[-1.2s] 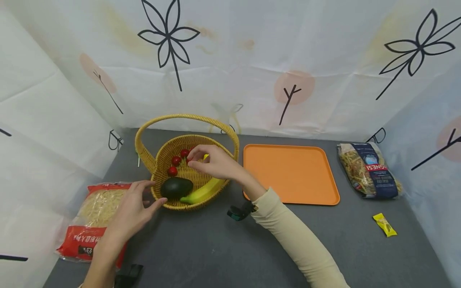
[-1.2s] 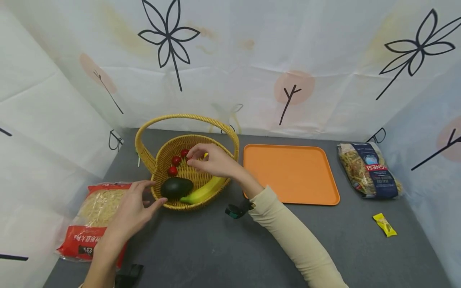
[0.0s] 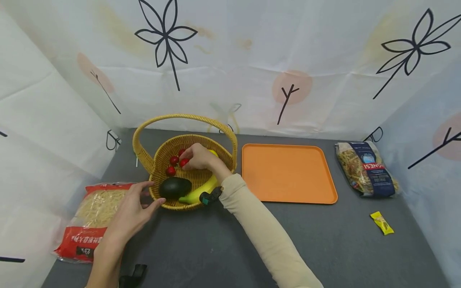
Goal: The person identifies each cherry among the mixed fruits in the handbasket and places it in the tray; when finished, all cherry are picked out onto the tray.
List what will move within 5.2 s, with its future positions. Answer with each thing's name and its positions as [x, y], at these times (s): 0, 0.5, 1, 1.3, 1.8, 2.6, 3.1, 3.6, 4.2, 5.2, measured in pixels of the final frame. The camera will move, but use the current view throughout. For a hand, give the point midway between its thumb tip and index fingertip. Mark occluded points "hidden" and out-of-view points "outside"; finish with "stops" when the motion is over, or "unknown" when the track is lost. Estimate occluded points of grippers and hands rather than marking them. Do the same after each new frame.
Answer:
red cherry: [184, 162] [183, 164] [210, 177] [241, 173] [254, 156] [251, 152] stops
right hand: [179, 164] [178, 166] [203, 184] [237, 177] [250, 156] [249, 152] [252, 149] [242, 158] [193, 171] [162, 170]

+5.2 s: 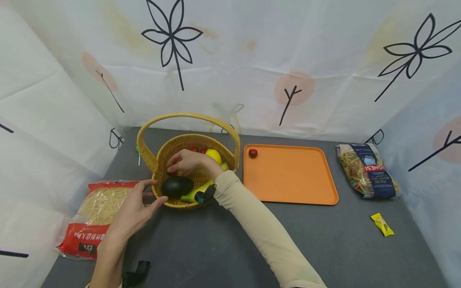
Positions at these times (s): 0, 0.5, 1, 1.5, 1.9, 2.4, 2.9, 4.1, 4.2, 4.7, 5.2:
red cherry: [173, 168] [173, 166] [178, 163] [206, 171] [242, 169] [267, 154] [266, 152] hidden hidden [266, 153] [266, 153]
right hand: [165, 169] [168, 169] [172, 165] [202, 176] [240, 173] [265, 156] [264, 153] [252, 160] [246, 164] [198, 168] [176, 157]

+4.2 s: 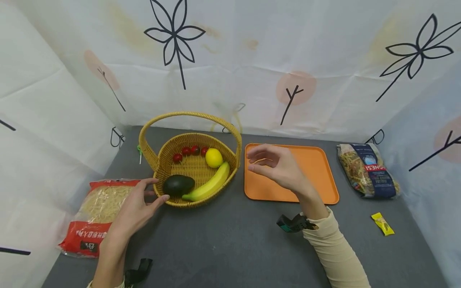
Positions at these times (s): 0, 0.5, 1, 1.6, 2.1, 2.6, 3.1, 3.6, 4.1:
red cherry: [177, 158] [177, 158] [177, 158] [177, 157] [177, 156] [182, 158] [212, 169] [256, 161] [281, 150]
right hand: [248, 163] [200, 167] [178, 156] [168, 159] [171, 159] [177, 161] [206, 174] [253, 164] [279, 151]

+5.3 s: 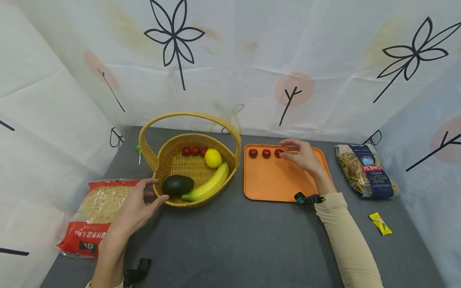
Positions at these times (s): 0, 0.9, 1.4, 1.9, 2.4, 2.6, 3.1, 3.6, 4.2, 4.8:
red cherry: [186, 151] [186, 151] [186, 151] [186, 151] [185, 151] [185, 152] [184, 156] [182, 154] [222, 178] [254, 172]
right hand: [280, 149] [240, 166] [198, 162] [180, 149] [179, 151] [179, 153] [178, 157] [178, 155] [215, 182] [252, 172]

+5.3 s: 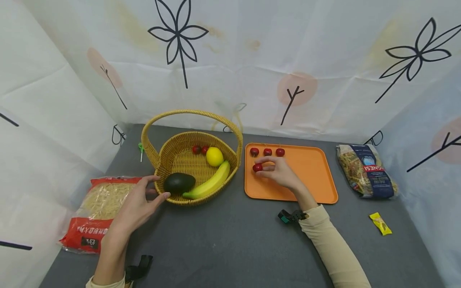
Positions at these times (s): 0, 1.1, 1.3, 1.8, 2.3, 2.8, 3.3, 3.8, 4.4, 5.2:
red cherry: [205, 150] [205, 150] [205, 150] [205, 150] [199, 154] [194, 157] [187, 163] [184, 166] [184, 161] [264, 165]
right hand: [256, 170] [253, 169] [246, 172] [204, 167] [181, 143] [178, 144] [181, 164] [181, 168] [181, 163] [258, 169]

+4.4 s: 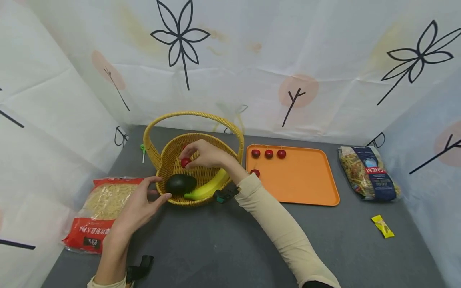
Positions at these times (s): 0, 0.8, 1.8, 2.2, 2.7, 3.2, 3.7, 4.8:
red cherry: [186, 162] [265, 167] [269, 172] stops
red cherry: [191, 152] [191, 152] [191, 152] [191, 152] [191, 152] [191, 152] [191, 152] [183, 163]
right hand: [182, 164] [259, 171] [268, 172] [268, 173] [264, 167] [225, 174] [185, 156] [178, 161]

